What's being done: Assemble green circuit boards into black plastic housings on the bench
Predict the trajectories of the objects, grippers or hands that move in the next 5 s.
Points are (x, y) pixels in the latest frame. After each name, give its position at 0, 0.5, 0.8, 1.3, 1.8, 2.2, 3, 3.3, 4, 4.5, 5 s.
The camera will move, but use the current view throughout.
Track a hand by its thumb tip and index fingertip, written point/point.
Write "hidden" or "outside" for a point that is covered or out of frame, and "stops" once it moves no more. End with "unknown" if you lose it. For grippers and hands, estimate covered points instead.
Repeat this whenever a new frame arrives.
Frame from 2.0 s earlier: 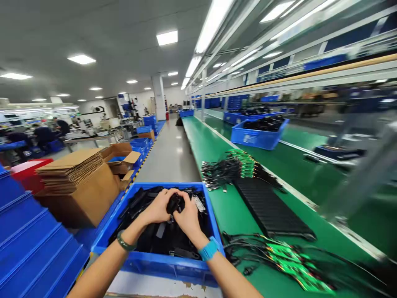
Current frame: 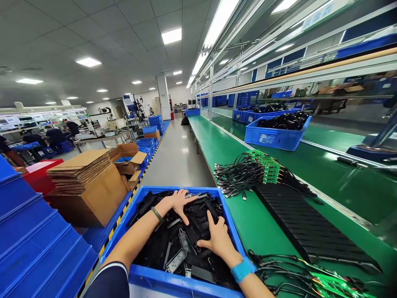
bunch of black plastic housings: (200, 219) (200, 219) (196, 230) (201, 226) (204, 227) (197, 222) outside hidden hidden hidden hidden
green circuit board with cables: hidden hidden hidden hidden hidden hidden hidden hidden (348, 290) (340, 281) hidden
left hand: (188, 228)/(198, 197) (198, 221)/(203, 199) (188, 242)/(201, 210) (195, 236)/(202, 207) (200, 243)/(202, 210) (193, 239)/(197, 204) outside unknown
right hand: (201, 243)/(208, 211) (201, 243)/(203, 213) (201, 245)/(201, 212) (201, 233)/(203, 211) (201, 233)/(203, 214) (198, 234)/(197, 212) outside unknown

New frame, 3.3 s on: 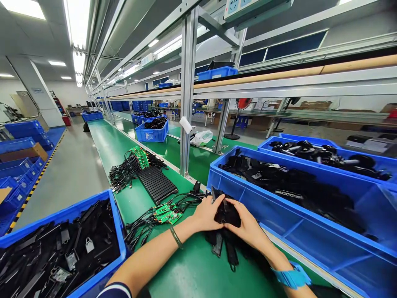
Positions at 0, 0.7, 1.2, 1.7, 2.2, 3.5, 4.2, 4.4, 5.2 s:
bunch of black plastic housings: (226, 213) (224, 222) (224, 222) (224, 222) (224, 222) hidden hidden hidden hidden
green circuit board with cables: hidden (166, 212) (148, 211) outside outside outside outside outside outside
black plastic housing: hidden hidden hidden hidden (250, 276) outside outside outside outside
left hand: (224, 227)/(223, 195) (166, 207)/(163, 203) (148, 209)/(148, 212) outside (244, 283)/(248, 284) outside outside outside outside
right hand: (227, 220)/(224, 200) (244, 250)/(239, 230) outside outside outside outside outside outside outside

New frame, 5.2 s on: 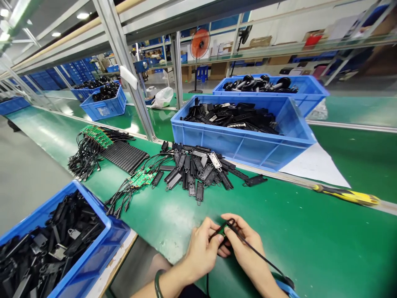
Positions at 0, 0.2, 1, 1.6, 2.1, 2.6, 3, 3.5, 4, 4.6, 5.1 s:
green circuit board with cables: (221, 234) (219, 223) (205, 230) (205, 229) (205, 229) (201, 227) (202, 227) (203, 225) (204, 224) (208, 210) (211, 210)
black plastic housing: (223, 230) (219, 221) (206, 233) (206, 232) (206, 232) (201, 229) (201, 228) (203, 227) (204, 226) (208, 212) (211, 212)
green circuit board with cables: hidden hidden hidden hidden hidden hidden hidden hidden hidden (146, 180) (157, 185)
left hand: (228, 234)/(221, 236) (214, 226)/(214, 225) (203, 227)/(205, 222) (203, 226)/(206, 223) (203, 226)/(206, 223) (186, 225)/(190, 224) (192, 223)/(195, 223) (189, 221)/(194, 220) (191, 222)/(193, 218) (147, 187)/(150, 182) (147, 189)/(153, 187)
right hand: (222, 225)/(223, 218) (219, 227)/(219, 217) (217, 231)/(219, 232) (221, 237)/(212, 231) (219, 236)/(211, 237) (213, 235)/(201, 229) (215, 233)/(201, 228) (216, 232)/(201, 226) (216, 232)/(201, 226) (215, 223)/(206, 213) unknown

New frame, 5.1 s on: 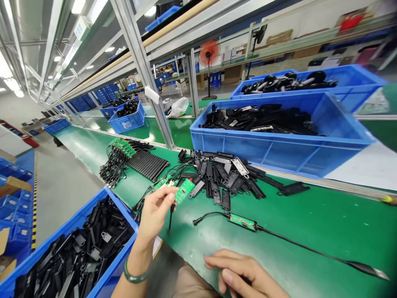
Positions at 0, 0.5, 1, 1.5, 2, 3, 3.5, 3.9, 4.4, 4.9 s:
green circuit board with cables: (184, 191) (222, 223) (270, 263) (247, 254) (246, 255) (244, 250) (241, 249) (238, 253) stops
black plastic housing: hidden (226, 199) (224, 206) (230, 238) (236, 244) (243, 246) (241, 245) (238, 256) stops
left hand: (175, 195)/(180, 193) (232, 209)/(227, 206) (219, 211)/(224, 206) (229, 235)/(229, 231) (233, 236)/(243, 242) (253, 257)/(250, 254) (240, 253)/(240, 251) (232, 252)/(236, 244) stops

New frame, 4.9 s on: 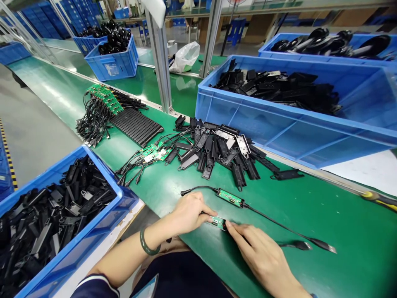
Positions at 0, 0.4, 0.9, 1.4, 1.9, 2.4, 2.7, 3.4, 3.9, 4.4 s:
green circuit board with cables: (217, 222) (217, 221) (216, 221) (213, 219) (214, 220) (219, 215) (225, 201) (227, 204) stops
black plastic housing: (217, 224) (217, 223) (215, 223) (213, 222) (214, 222) (219, 217) (225, 204) (227, 207) stops
green circuit board with cables: hidden hidden hidden hidden hidden hidden (158, 152) (155, 149) (169, 144) (227, 183)
left hand: (213, 220)/(217, 214) (214, 220)/(218, 214) (213, 221)/(216, 212) (199, 211)/(205, 212) (201, 213)/(205, 214) (206, 213)/(209, 209) (166, 168)/(169, 164) (154, 145)/(151, 148) (156, 146)/(155, 151) (169, 165)/(169, 157)
right hand: (241, 239)/(223, 223) (237, 234)/(222, 224) (223, 227)/(216, 216) (228, 229)/(212, 220) (228, 228)/(212, 218) (232, 225)/(216, 215) (239, 217)/(221, 203) unknown

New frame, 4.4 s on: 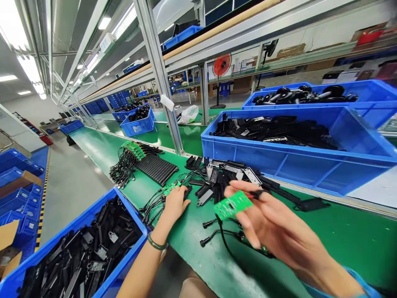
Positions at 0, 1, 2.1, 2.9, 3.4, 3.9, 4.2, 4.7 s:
green circuit board with cables: (233, 204) (267, 275) (264, 268) (259, 274) (257, 274) (258, 275) (245, 269) (249, 269)
black plastic housing: (187, 192) (252, 264) (266, 263) (259, 277) (258, 277) (259, 278) (245, 272) (250, 271)
left hand: (189, 201)/(188, 193) (261, 281)/(262, 259) (267, 274)/(267, 274) (251, 267)/(257, 266) (252, 269)/(258, 266) (252, 268)/(257, 266) (236, 270)/(244, 258) (233, 263)/(239, 264)
right hand: (258, 201)/(231, 187) (270, 262)/(265, 262) (269, 262)/(262, 262) (281, 283)/(277, 285) (294, 296)/(264, 277) (278, 286)/(261, 274) (268, 283)/(248, 268) (272, 280)/(250, 270)

